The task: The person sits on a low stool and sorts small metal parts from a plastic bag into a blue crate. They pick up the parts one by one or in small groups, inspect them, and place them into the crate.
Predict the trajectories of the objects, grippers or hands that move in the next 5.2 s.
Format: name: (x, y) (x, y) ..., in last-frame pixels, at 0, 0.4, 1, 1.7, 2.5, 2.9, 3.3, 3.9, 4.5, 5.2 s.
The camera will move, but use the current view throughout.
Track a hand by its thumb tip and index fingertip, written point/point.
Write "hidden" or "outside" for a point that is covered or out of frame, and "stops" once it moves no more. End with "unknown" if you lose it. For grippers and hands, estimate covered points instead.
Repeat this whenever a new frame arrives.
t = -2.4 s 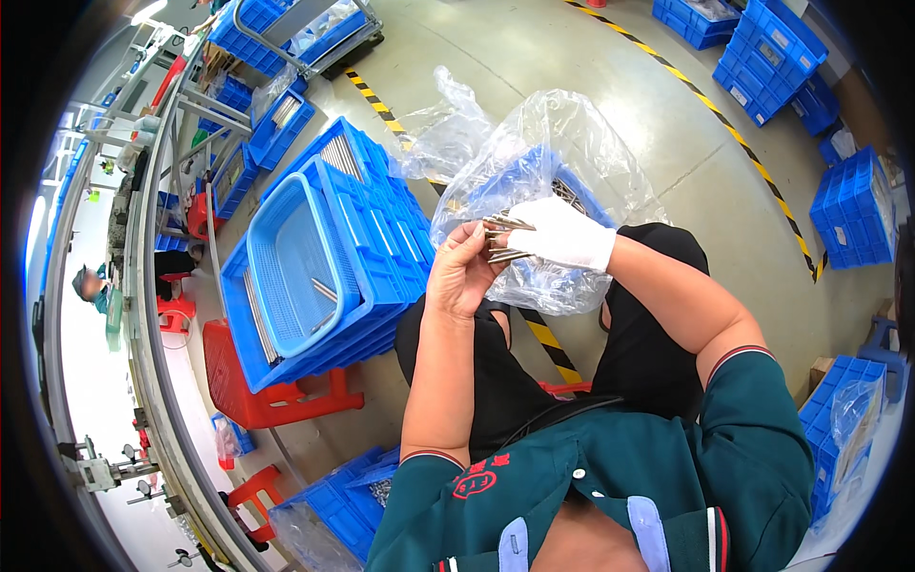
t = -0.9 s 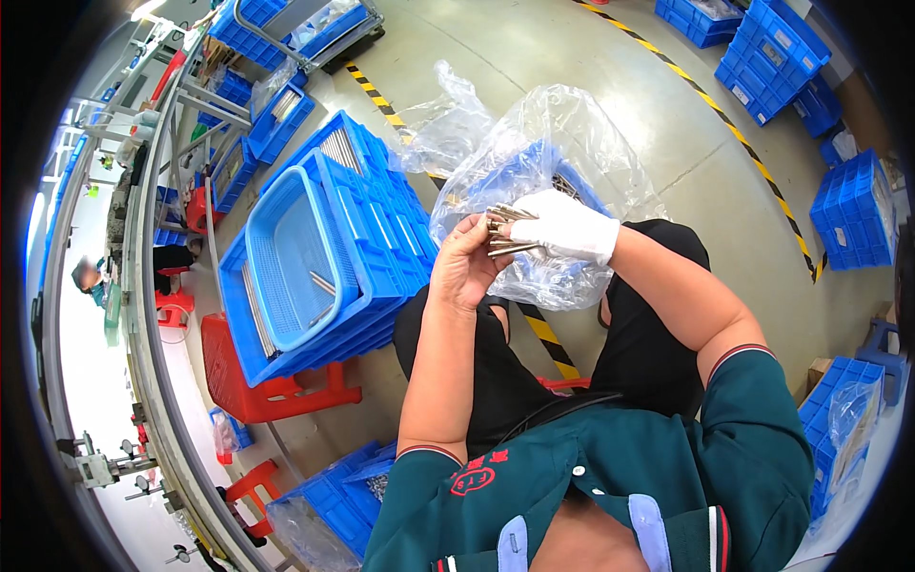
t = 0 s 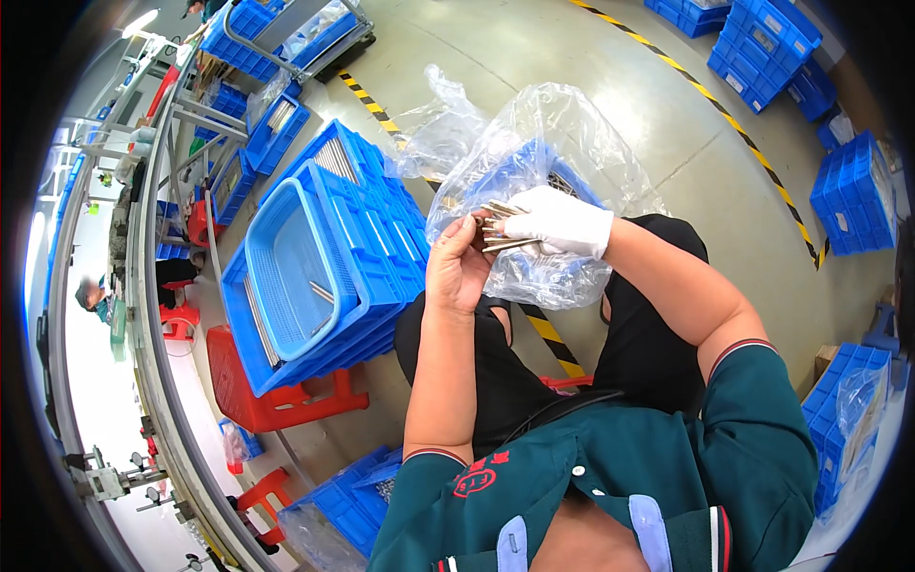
left hand: (467, 220)/(482, 213) (474, 222)/(490, 216) (481, 223)/(488, 224) (470, 214)/(475, 214) (468, 211)/(473, 211) (470, 210)/(474, 209) (476, 214)/(481, 214) (485, 224)/(491, 223) (473, 217)/(477, 214) (488, 223)/(494, 221)
right hand: (505, 231)/(511, 239) (503, 234)/(509, 241) (503, 237)/(513, 232) (504, 225)/(513, 234) (501, 218)/(506, 232) (505, 217)/(510, 231) (510, 238)/(515, 249) (508, 242)/(519, 252) (506, 241)/(516, 251) (505, 250)/(515, 261)

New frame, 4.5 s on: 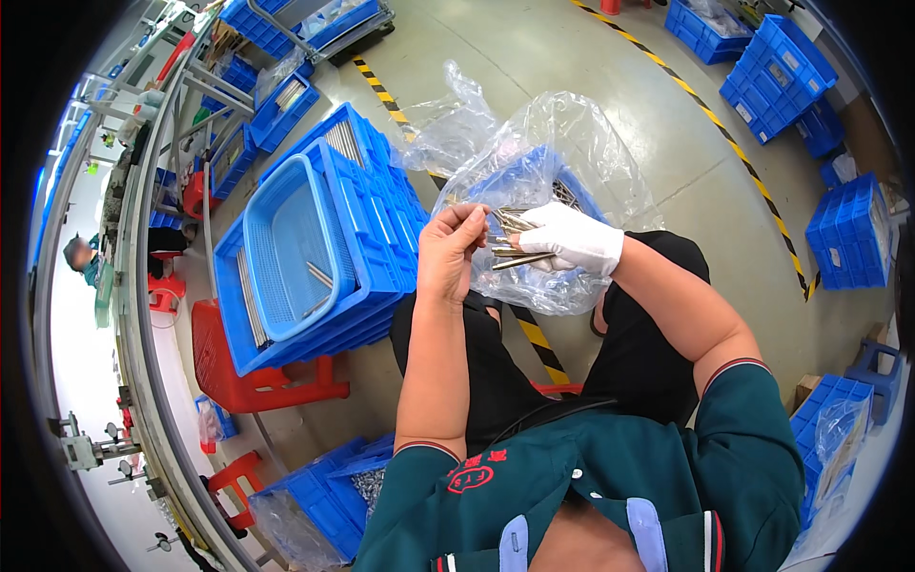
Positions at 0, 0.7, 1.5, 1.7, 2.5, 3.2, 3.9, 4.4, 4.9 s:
bundle of short metal rods: (513, 237) (515, 243) (517, 237) (514, 236) (556, 190) (574, 172) (559, 188) (545, 195) (530, 204)
single short metal rod: hidden hidden hidden hidden (462, 199) (520, 212) hidden hidden hidden
left hand: (483, 213)/(487, 211) (498, 220)/(503, 219) (504, 224)/(499, 236) (482, 213)/(483, 224) (425, 205)/(440, 222) (497, 224)/(507, 233) (494, 217)/(490, 221) (467, 288)/(471, 297) (484, 274)/(486, 279)
right hand: (514, 240)/(522, 251) (513, 248)/(520, 260) (515, 237)/(521, 248) (516, 240)/(526, 251) (554, 185)/(550, 197) (575, 163)/(557, 181) (560, 186)/(550, 202) (543, 203)/(539, 216) (535, 209)/(540, 224)

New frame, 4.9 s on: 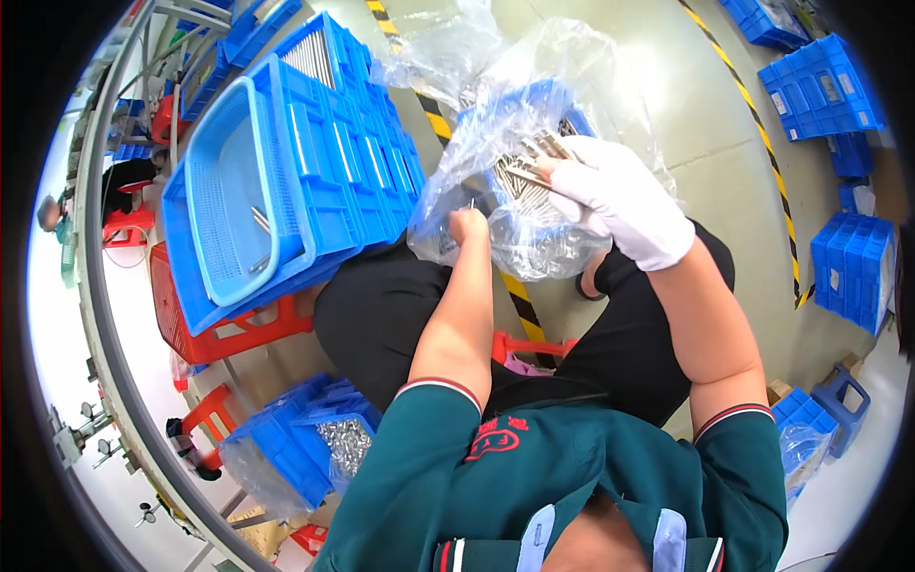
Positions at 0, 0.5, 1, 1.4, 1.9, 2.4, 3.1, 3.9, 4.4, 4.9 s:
bundle of short metal rods: (543, 160) (563, 136) (559, 139) (545, 174) (526, 183) (507, 226) (516, 155) stops
left hand: (467, 210)/(469, 216) (498, 172)/(507, 163) (505, 139)/(520, 134) (527, 158)/(543, 140) (494, 159)/(507, 160) (497, 134)/(504, 132) (441, 132)/(456, 139) (464, 145)/(479, 153) (466, 142)/(484, 145) (475, 151)/(489, 158)
right hand: (550, 169)/(553, 189) (561, 150)/(552, 157) (543, 132)/(542, 129) (526, 134)/(523, 140) (521, 150)/(525, 164) (499, 202)/(490, 224) (520, 175)/(529, 188) (531, 177)/(533, 170) stops

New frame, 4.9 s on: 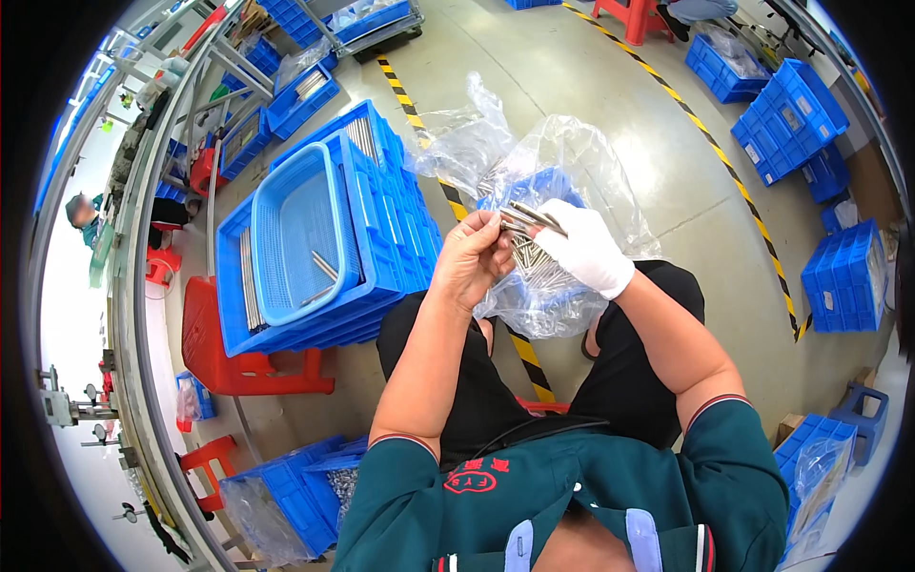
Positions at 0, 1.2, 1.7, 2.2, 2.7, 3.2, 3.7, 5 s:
bundle of short metal rods: (528, 220) (525, 229) (521, 229) (518, 234) (523, 233) (520, 231) (514, 241) (515, 237)
left hand: (494, 216)/(504, 222) (488, 221)/(497, 223) (473, 209)/(480, 210) (499, 222)/(499, 225) (505, 223)/(503, 225) (495, 219)/(495, 220) stops
right hand: (536, 233)/(538, 227) (532, 242)/(536, 242) (526, 239)/(531, 250) (521, 242)/(532, 248) (525, 241)/(533, 247) (523, 240)/(530, 247) (519, 246)/(532, 255) (517, 240)/(527, 246)

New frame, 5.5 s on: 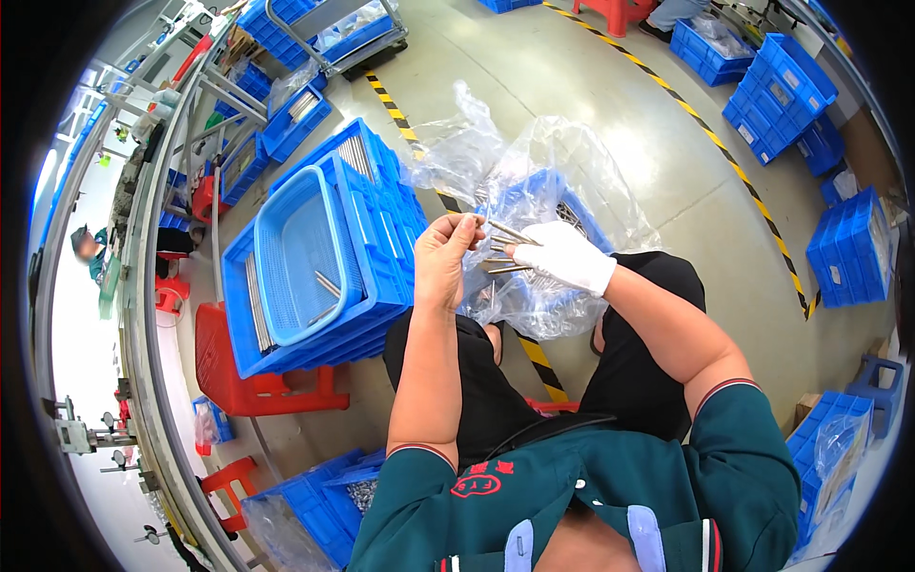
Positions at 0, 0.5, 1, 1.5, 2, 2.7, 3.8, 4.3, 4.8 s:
bundle of short metal rods: (508, 250) (508, 257) (509, 253) (306, 289) (319, 307) stops
bundle of short metal rods: hidden hidden hidden hidden hidden hidden hidden (548, 248) (527, 192)
left hand: (470, 220)/(478, 220) (484, 228)/(488, 227) (469, 217)/(471, 217) (467, 209)/(473, 211) (438, 222)/(443, 226) (452, 223)/(464, 227) (467, 223)/(476, 228) (464, 215)/(475, 218) (460, 207)/(468, 212)
right hand: (510, 252)/(523, 257) (510, 262)/(524, 264) (511, 258)/(522, 260) (321, 296)/(324, 286) (317, 281)/(321, 272) (553, 263)/(552, 262) (549, 282)/(551, 284) (553, 254)/(555, 248) (529, 198)/(529, 217)

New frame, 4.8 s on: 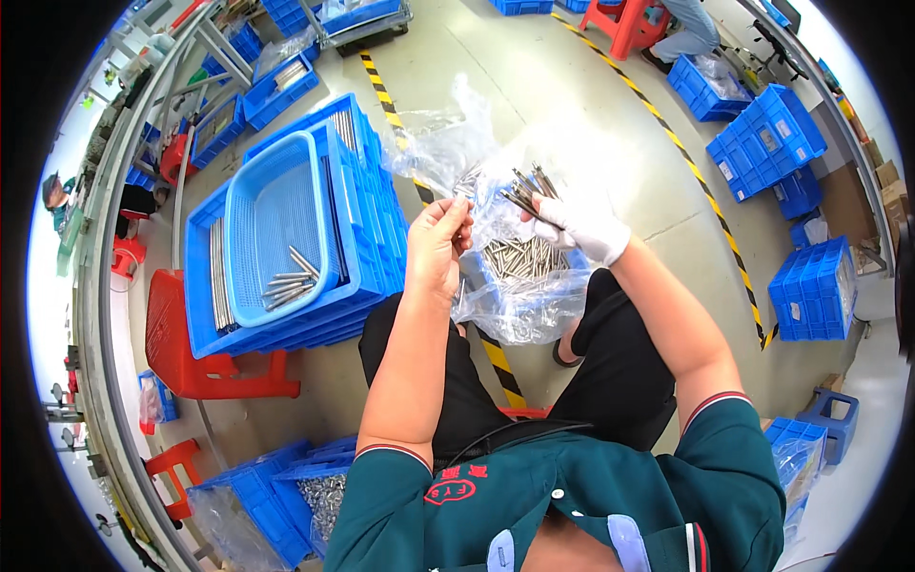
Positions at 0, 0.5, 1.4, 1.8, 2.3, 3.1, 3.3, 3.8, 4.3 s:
bundle of short metal rods: (532, 196) (542, 214) (536, 221) (536, 219) (533, 219) (526, 228) (524, 229) (526, 227) (519, 235)
left hand: (461, 200)/(467, 206) (478, 213)/(485, 216) (495, 225)/(493, 233) (494, 228)/(497, 227) (489, 225)/(499, 226) (494, 225)/(493, 226) (494, 229)/(493, 230) (505, 230)/(503, 226) (498, 225)/(495, 220)
right hand: (534, 202)/(528, 221) (541, 230)/(543, 236) (537, 236)/(543, 234) (536, 237)/(538, 232) (536, 235)/(539, 232) (528, 245)/(534, 240) (527, 245)/(535, 241) (528, 242)/(534, 240) (522, 243)/(523, 255)

